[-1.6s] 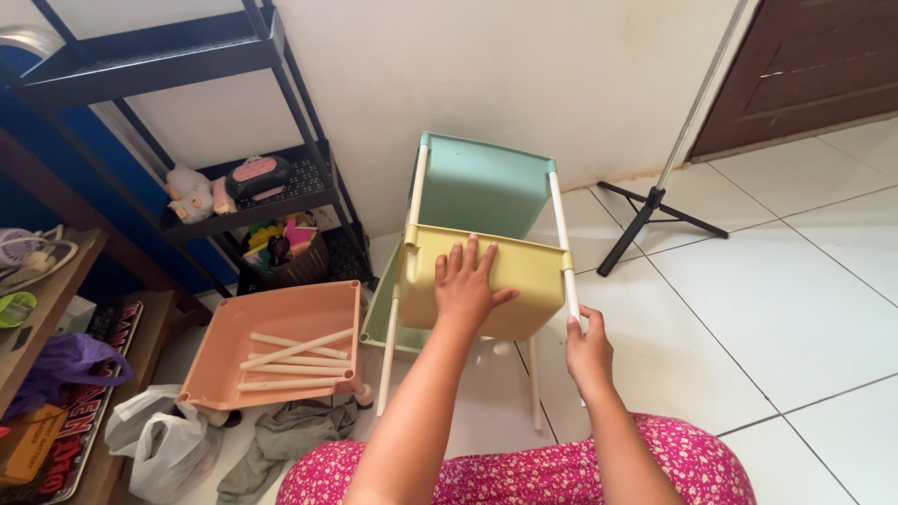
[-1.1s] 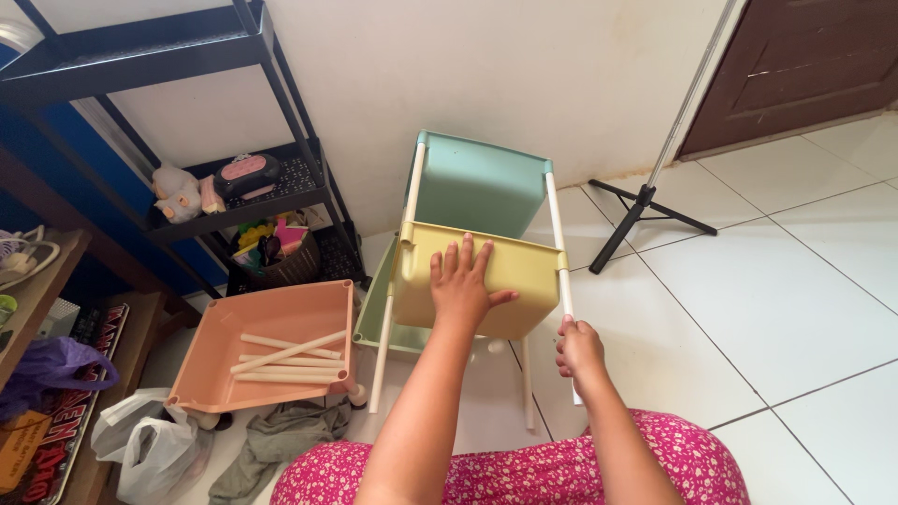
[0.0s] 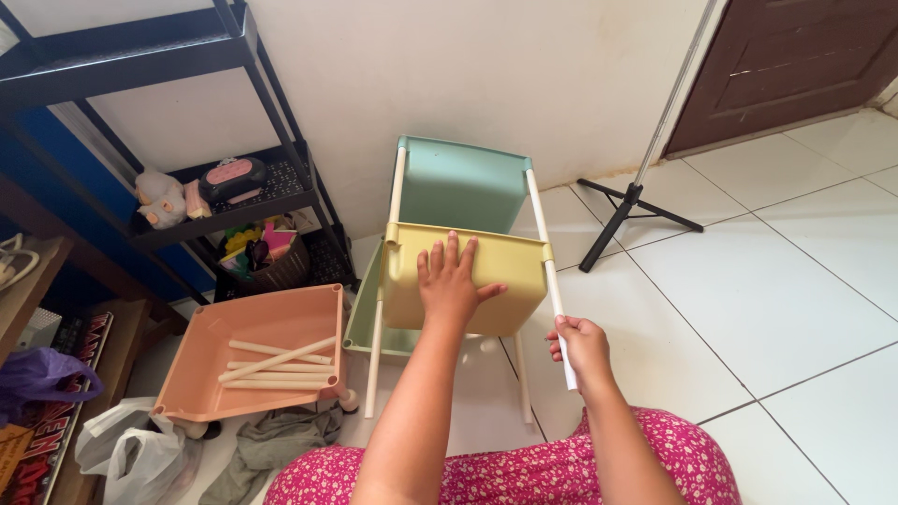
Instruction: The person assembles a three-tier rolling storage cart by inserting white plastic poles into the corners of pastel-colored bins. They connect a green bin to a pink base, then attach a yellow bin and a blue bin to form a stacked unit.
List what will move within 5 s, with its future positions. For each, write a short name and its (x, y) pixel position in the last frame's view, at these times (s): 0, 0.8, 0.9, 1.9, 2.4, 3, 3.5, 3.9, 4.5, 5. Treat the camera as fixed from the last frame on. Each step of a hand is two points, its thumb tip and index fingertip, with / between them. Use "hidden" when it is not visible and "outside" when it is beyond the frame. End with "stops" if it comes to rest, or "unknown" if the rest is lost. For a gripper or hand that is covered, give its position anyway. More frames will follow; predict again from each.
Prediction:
white plastic pole: (560, 323) (559, 321) (560, 323) (559, 319) (558, 319) (544, 301) (555, 291) (558, 283) (305, 292) (259, 371)
left hand: (508, 289)/(471, 237) (506, 287)/(469, 236) (505, 286)/(469, 236) (504, 284)/(466, 234) (505, 284)/(467, 235) (503, 283)/(465, 234) (512, 287)/(487, 254) (519, 307)/(517, 299) (351, 344)/(336, 328) (315, 348)/(294, 347)
right hand: (559, 317)/(554, 324) (565, 317)/(555, 324) (568, 315)/(548, 322) (573, 314)/(554, 325) (555, 318)/(556, 328) (546, 329)/(561, 333) (546, 307)/(546, 304) (535, 308)/(532, 299) (522, 311)/(512, 307) (510, 318)/(502, 317)

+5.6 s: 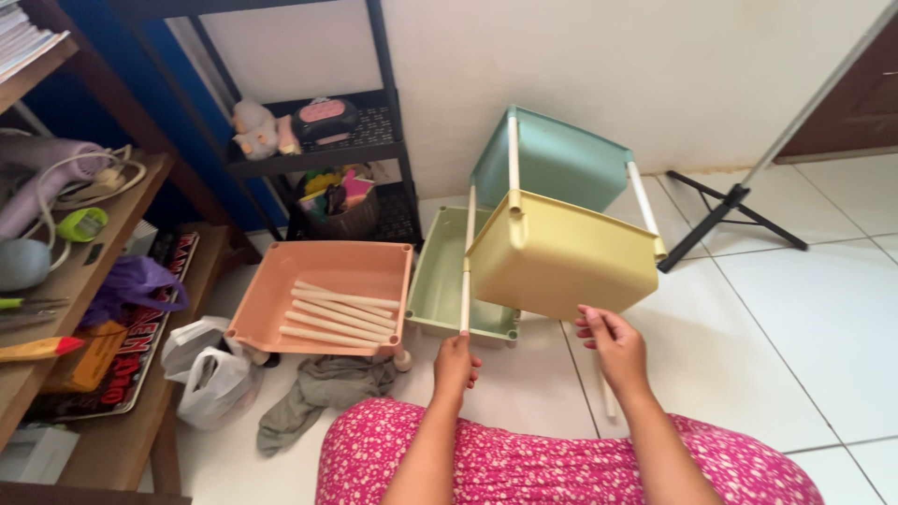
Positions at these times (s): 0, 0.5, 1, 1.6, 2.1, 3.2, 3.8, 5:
blue and yellow bin rack: (564, 215) (590, 204) (633, 222) (653, 231) (619, 231) (628, 230) (627, 229) (611, 230)
white plastic pole: (464, 323) (501, 308) (564, 283) (594, 289) (546, 282) (542, 283) (539, 284) (331, 338)
left hand: (463, 335)/(467, 342) (494, 335)/(495, 315) (552, 313)/(544, 284) (572, 324)/(556, 273) (542, 272)/(525, 250) (554, 232)/(547, 260) (550, 231)/(546, 259) (356, 317)/(335, 327)
right hand: (592, 312)/(581, 309) (596, 315)/(611, 297) (609, 317)/(661, 305) (634, 307)/(676, 273) (618, 312)/(645, 273) (610, 316)/(597, 273) (613, 316)/(596, 271) (598, 326)/(588, 275)

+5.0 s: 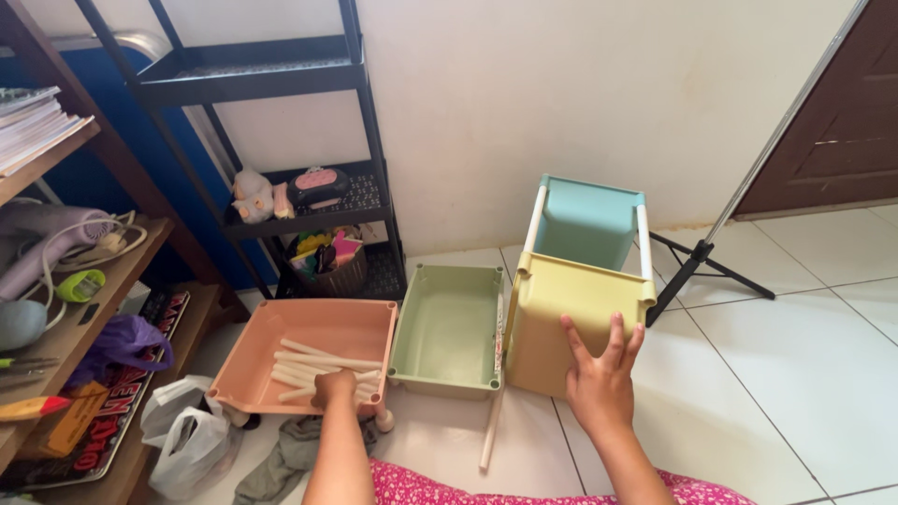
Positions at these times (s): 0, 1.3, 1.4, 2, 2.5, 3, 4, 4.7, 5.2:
blue and yellow bin rack: (582, 278) (611, 283) (617, 282) (634, 296) (607, 316) (595, 325) (597, 323) (614, 327) (600, 324)
white plastic pole: (491, 426) (502, 391) (504, 387) (508, 379) (497, 363) (490, 354) (486, 377) (366, 371) (344, 374)
left hand: (347, 367)/(326, 377) (501, 406)/(500, 409) (503, 401)/(500, 403) (507, 397)/(502, 398) (494, 377)/(486, 372) (485, 364)/(479, 362) (484, 369)/(493, 382) (387, 384)/(374, 373) (378, 371)/(340, 370)
right hand: (577, 369)/(563, 320) (601, 362)/(625, 319) (608, 358)/(643, 318) (632, 363)/(706, 340) (645, 362)/(700, 381) (625, 374)/(684, 367) (572, 379)/(581, 341) (577, 384)/(589, 351) (572, 391)/(590, 348)

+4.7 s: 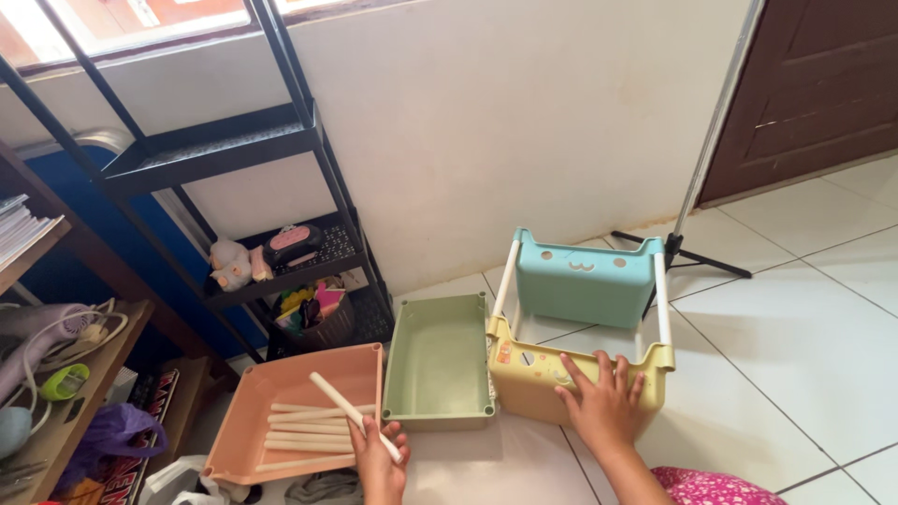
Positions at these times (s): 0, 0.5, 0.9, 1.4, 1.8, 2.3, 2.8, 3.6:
blue and yellow bin rack: (582, 331) (570, 330) (577, 330) (594, 340) (588, 338) (581, 335) (598, 333) (599, 344)
white plastic pole: (355, 417) (332, 424) (313, 427) hidden hidden hidden hidden hidden
left hand: (379, 426)/(365, 417) (365, 414)/(328, 420) (360, 418)/(329, 417) (449, 416)/(445, 399) (489, 426)/(472, 395) (502, 420)/(482, 390) (504, 428)/(501, 405) (505, 429)/(502, 421)
right hand: (558, 392)/(563, 358) (555, 400)/(565, 355) (558, 419)/(571, 373) (558, 442)/(570, 404) (570, 451)/(565, 414) (582, 440)/(585, 434) (510, 434)/(510, 393) (510, 433)/(505, 418)

